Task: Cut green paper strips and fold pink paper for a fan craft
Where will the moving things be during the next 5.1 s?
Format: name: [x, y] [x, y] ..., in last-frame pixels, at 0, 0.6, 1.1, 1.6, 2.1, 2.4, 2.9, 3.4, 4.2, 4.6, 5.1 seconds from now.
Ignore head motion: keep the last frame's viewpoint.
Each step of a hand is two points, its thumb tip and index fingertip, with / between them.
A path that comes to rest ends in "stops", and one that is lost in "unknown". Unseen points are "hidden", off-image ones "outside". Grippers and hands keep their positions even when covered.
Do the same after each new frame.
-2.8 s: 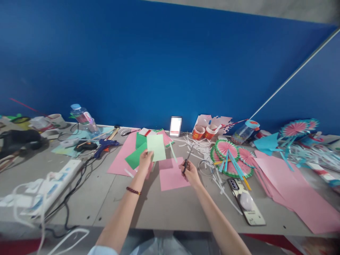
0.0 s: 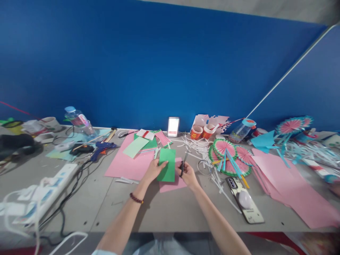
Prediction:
black-handled scissors: [184, 162] [181, 163] [175, 170] stops
bright green paper sheet: [167, 165] [159, 153] [156, 150] [154, 150] [156, 151] stops
left hand: [168, 162]/[168, 162] [160, 155]/[159, 153] [156, 154]/[153, 150] [155, 153]/[151, 148] [156, 154]/[153, 151] stops
right hand: [175, 168]/[179, 167] [174, 169]/[176, 170] [171, 174]/[173, 177] [171, 175]/[174, 179] [171, 175]/[174, 178] [170, 175]/[174, 178] [171, 174]/[174, 178] [171, 174]/[175, 178] [171, 174]/[175, 179] stops

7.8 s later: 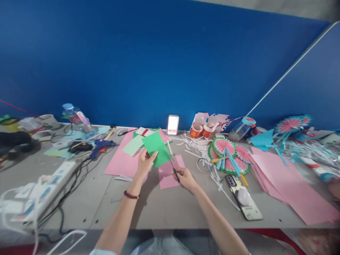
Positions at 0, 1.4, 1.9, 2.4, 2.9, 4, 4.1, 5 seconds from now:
bright green paper sheet: [157, 149] [158, 151] [162, 154] stops
left hand: [157, 152]/[154, 148] [159, 153]/[156, 148] [162, 156]/[160, 151] stops

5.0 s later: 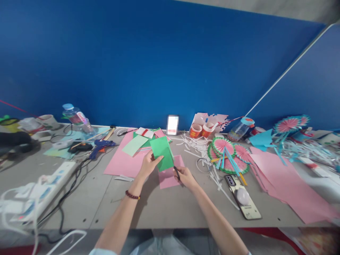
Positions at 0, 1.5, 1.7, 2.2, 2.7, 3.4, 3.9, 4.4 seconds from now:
bright green paper sheet: [162, 154] [167, 158] [167, 159] stops
left hand: [163, 157]/[160, 152] [168, 164]/[168, 155] stops
right hand: [172, 169]/[177, 176] [175, 166]/[174, 174] [175, 166]/[174, 173] [173, 166]/[171, 171] [174, 166]/[172, 170] [173, 166]/[173, 171] [173, 166]/[174, 172] [174, 166]/[177, 173]

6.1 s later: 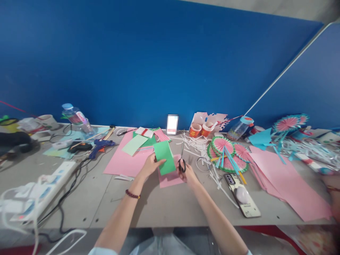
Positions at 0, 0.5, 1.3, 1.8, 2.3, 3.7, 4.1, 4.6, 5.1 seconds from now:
black-handled scissors: [182, 159] [180, 160] [170, 170] stops
bright green paper sheet: [165, 157] [155, 150] [152, 146] [155, 147] stops
left hand: [166, 160]/[164, 154] [157, 152]/[155, 148] [154, 150]/[151, 145] [157, 152]/[154, 146] stops
right hand: [181, 159]/[177, 167] [181, 159]/[176, 168] [166, 175]/[169, 179] stops

